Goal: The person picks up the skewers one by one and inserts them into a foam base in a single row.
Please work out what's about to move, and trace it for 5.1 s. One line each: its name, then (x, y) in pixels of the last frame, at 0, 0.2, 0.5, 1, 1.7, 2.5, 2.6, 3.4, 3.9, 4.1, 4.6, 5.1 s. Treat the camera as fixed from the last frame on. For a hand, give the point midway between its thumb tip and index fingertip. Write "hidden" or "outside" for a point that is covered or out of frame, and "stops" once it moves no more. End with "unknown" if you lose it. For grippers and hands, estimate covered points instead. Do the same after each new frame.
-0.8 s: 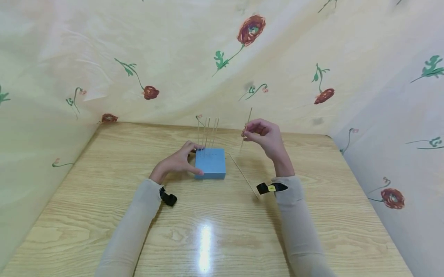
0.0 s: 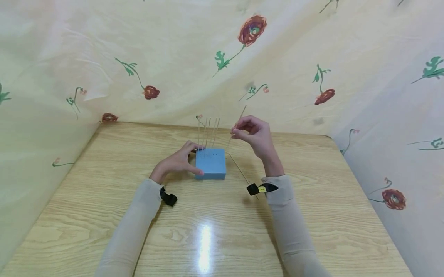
thin wooden skewer: (235, 129) (231, 129) (226, 132) (224, 134) (222, 135) (221, 136) (221, 136) (220, 136) stops
right hand: (242, 129) (236, 132) (233, 133) (231, 135) (229, 136) (229, 136) (229, 136) (227, 137) stops

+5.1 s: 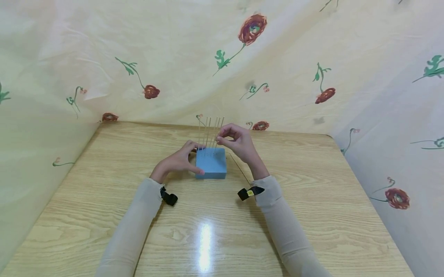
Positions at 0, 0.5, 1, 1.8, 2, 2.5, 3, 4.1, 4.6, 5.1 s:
right hand: (225, 137) (225, 137) (225, 136) (226, 138) (226, 138) (225, 138) (225, 137) (226, 137) (242, 154) (248, 171)

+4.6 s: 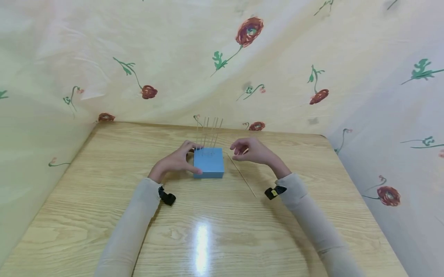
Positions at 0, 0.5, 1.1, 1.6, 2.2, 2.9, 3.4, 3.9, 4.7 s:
thin wooden skewer: (241, 175) (241, 174) (247, 165) (252, 164) (252, 165) (249, 159) (244, 144) (240, 131) (234, 126)
right hand: (239, 154) (245, 171) (254, 166) (261, 165) (262, 167) (256, 161) (251, 146) (246, 134) (239, 131)

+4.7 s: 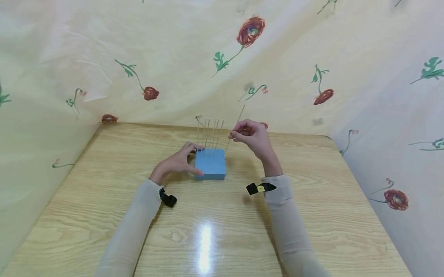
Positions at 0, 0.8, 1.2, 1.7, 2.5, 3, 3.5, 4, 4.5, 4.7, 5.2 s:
thin wooden skewer: (235, 128) (226, 133) (224, 134) (224, 135) (223, 136) stops
right hand: (240, 132) (231, 137) (230, 137) (230, 138) (229, 139) stops

